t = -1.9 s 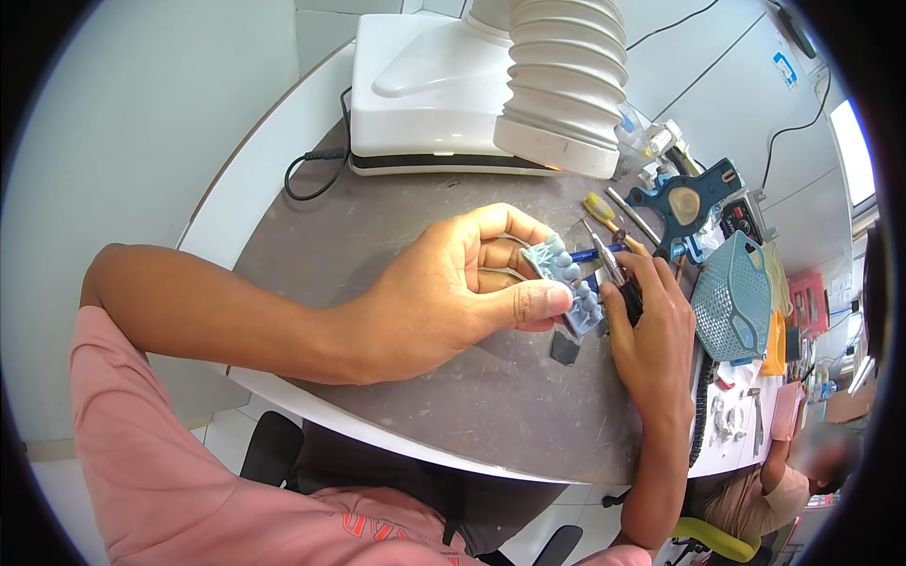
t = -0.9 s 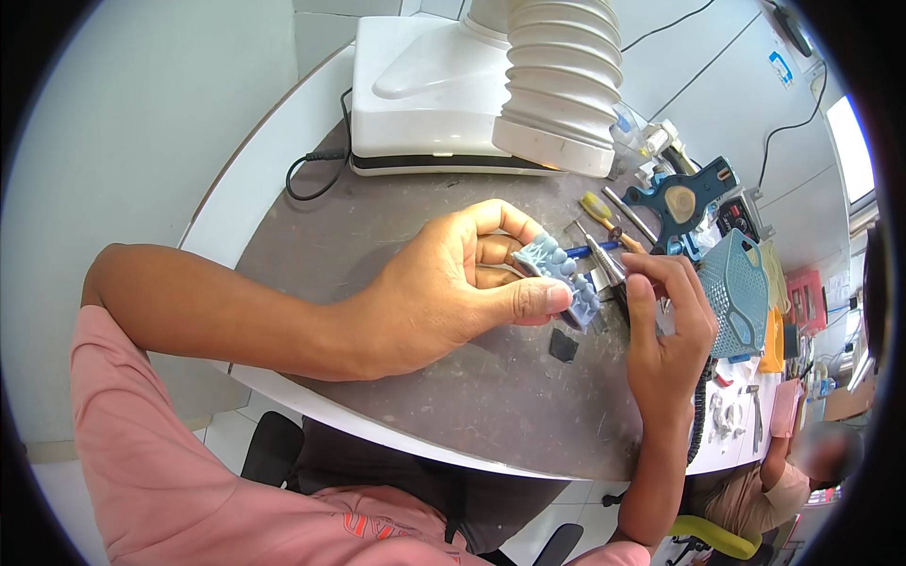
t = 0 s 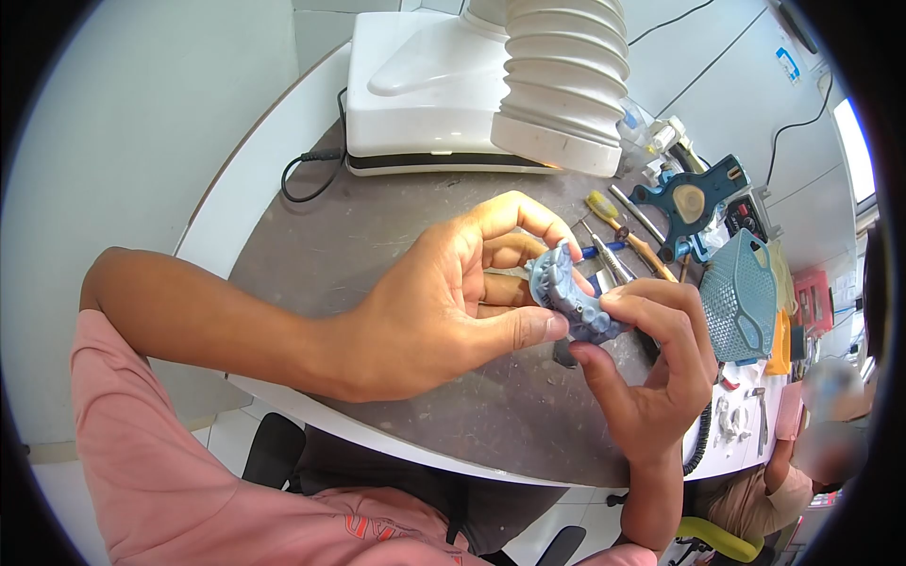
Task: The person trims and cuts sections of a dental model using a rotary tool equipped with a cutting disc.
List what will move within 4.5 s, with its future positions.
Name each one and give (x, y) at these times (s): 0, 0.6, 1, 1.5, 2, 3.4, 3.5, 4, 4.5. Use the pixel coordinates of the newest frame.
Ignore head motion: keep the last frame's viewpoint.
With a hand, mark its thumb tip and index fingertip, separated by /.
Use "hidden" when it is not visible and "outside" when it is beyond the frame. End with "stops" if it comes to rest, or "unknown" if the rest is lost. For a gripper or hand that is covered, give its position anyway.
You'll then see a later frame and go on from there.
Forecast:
blue-gray dental model: (569, 296) (569, 301) (804, 258) (729, 290) (729, 290) (729, 290) (729, 290) (729, 290) hidden
blue dental model with metal crown: hidden hidden hidden hidden hidden (775, 286) (778, 284) (832, 261) (567, 258)
left hand: (559, 331)/(573, 248) (563, 338)/(580, 260) (560, 319)/(569, 304) (549, 346)/(556, 354) (557, 359)/(547, 369) (553, 374)/(556, 373) (554, 374)/(557, 373) (555, 357)/(560, 355) (561, 318)/(571, 255)
right hand: (572, 346)/(610, 301) (573, 346)/(607, 301) (804, 297)/(824, 273) (787, 277)/(790, 273) (767, 284)/(767, 279) (776, 279)/(779, 271) (782, 275)/(786, 266) (833, 252)/(836, 236) (577, 301)/(579, 259)

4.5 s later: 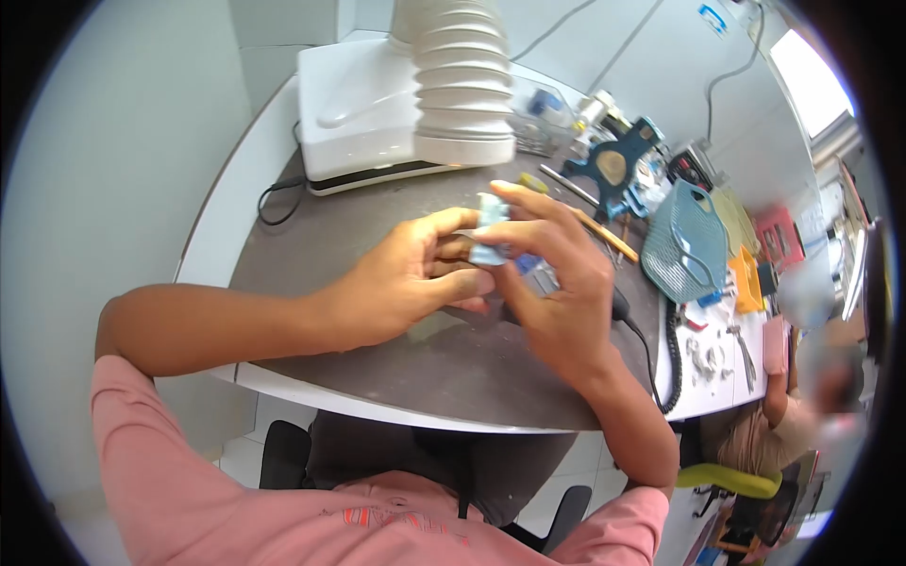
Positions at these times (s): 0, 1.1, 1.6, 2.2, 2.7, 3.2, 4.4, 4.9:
blue dental model with metal crown: (490, 231) (470, 216) (454, 201) (458, 205) (468, 191) (478, 186) (482, 203) (477, 205)
plain blue dental arch model: (491, 248) (542, 234) (490, 252) (490, 252) (497, 256) (536, 195) (512, 205) (511, 208)
left hand: (491, 277)/(499, 229) (475, 223)/(479, 189) (456, 203)/(452, 173) (463, 199)/(462, 180) (464, 202)/(459, 171) (466, 193)/(469, 167) (477, 222)/(480, 174) (476, 226)/(476, 180)
right hand: (505, 263)/(495, 229) (530, 251)/(544, 217) (509, 286)/(503, 266) (770, 215)/(772, 212) (489, 277)/(498, 249) (524, 191)/(530, 160) (511, 233)/(519, 195) (508, 235)/(519, 203)

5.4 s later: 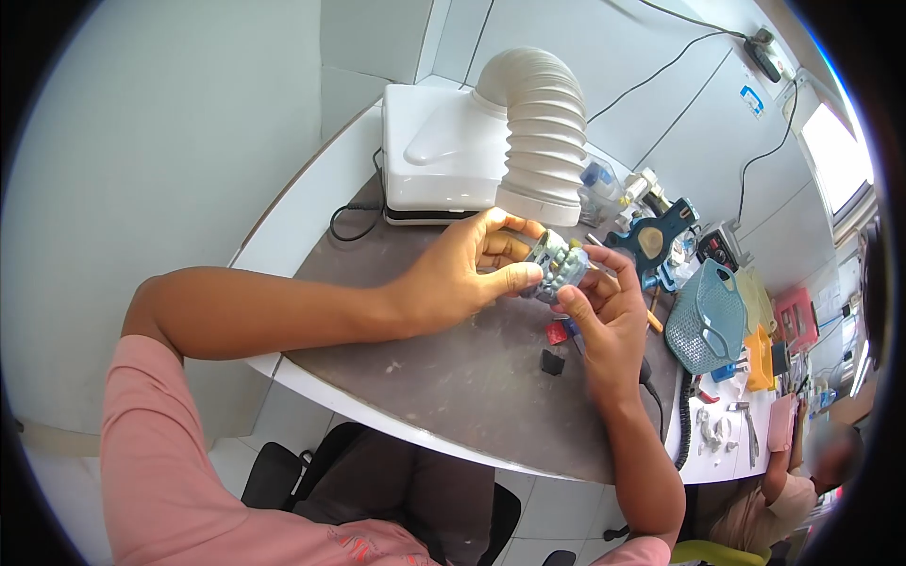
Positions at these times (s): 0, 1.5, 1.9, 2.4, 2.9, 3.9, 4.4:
blue dental model with metal crown: (546, 265) (548, 277) (560, 278) (562, 265) (560, 264) (568, 266) (564, 272)
plain blue dental arch model: (571, 272) (542, 307) (564, 257) (540, 268) (535, 263) (546, 253) (541, 259)
left hand: (539, 272)/(539, 238) (543, 282)/(541, 251) (537, 304)/(537, 275) (527, 253)/(540, 245) (530, 258)/(533, 237) (538, 266)/(541, 239) (539, 266)/(539, 244)
right hand: (561, 288)/(586, 249) (535, 312)/(566, 253) (565, 289)/(590, 256) (572, 284)/(575, 279) (568, 286)/(568, 263) (565, 287)/(573, 256) (564, 286)/(579, 245)

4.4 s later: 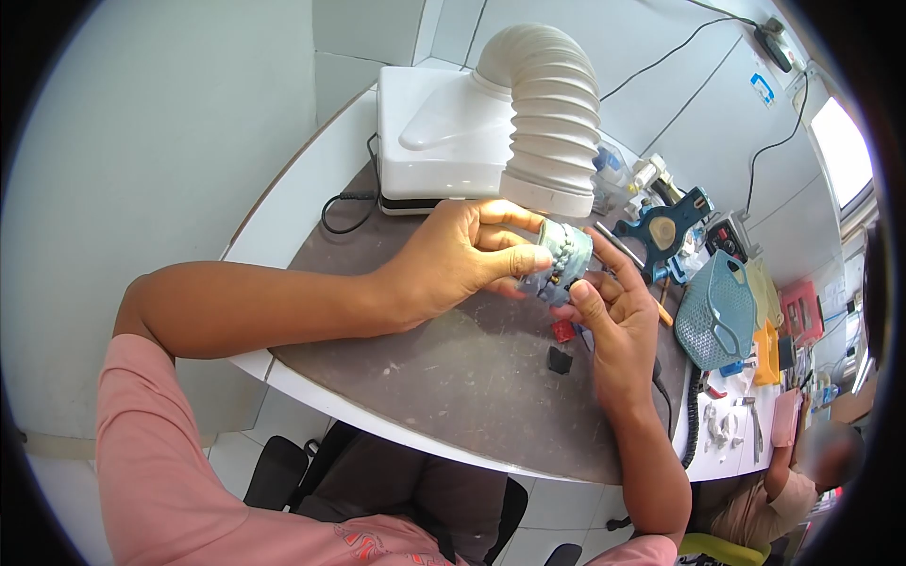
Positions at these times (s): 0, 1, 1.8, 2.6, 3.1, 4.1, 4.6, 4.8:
rotary tool with cutting disc: (657, 365) (657, 365) (657, 365) (657, 365) (657, 365) (657, 365) (657, 365) (617, 309)
blue dental model with metal crown: (573, 265) (576, 266) (564, 279) (567, 279) (560, 294) (555, 285) (532, 259) (535, 260)
plain blue dental arch model: (549, 250) (552, 255) (553, 256) (559, 251) (562, 265) (583, 257) (552, 294) (540, 307)
left hand: (548, 261)/(547, 235) (545, 271)/(544, 246) (540, 261)/(541, 245) (544, 312)/(569, 238) (533, 310)/(567, 246) (543, 294)/(553, 269) (522, 249)/(537, 219) (523, 240)/(539, 219)
right hand: (574, 280)/(589, 236) (572, 288)/(591, 236) (565, 289)/(580, 245) (575, 292)/(586, 258) (561, 314)/(592, 233) (579, 293)/(594, 260) (561, 297)/(568, 289) (585, 293)/(601, 280)

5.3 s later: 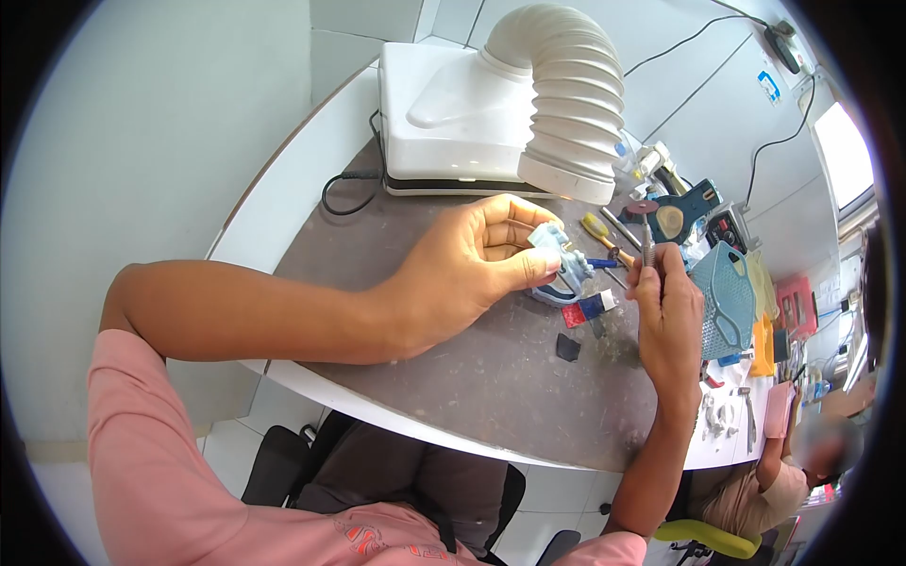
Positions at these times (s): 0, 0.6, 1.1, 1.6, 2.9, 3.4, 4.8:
rotary tool with cutting disc: (653, 280) (612, 305) (611, 305) (611, 307) (613, 309) stops
blue dental model with metal crown: (561, 255) (553, 265) (549, 269) (550, 273) (551, 274) (550, 273) (560, 271)
left hand: (555, 261)/(559, 234) (550, 286)/(553, 251) (550, 277)/(550, 257) (554, 288)/(551, 262) (555, 292)/(546, 264) (553, 293)/(545, 265) (552, 283)/(566, 247)
right hand: (638, 272)/(645, 270) (555, 304)/(602, 322) (558, 300)/(601, 315) (563, 299)/(596, 311) (567, 298)/(606, 324) (567, 298)/(607, 323) (555, 320)/(611, 328)

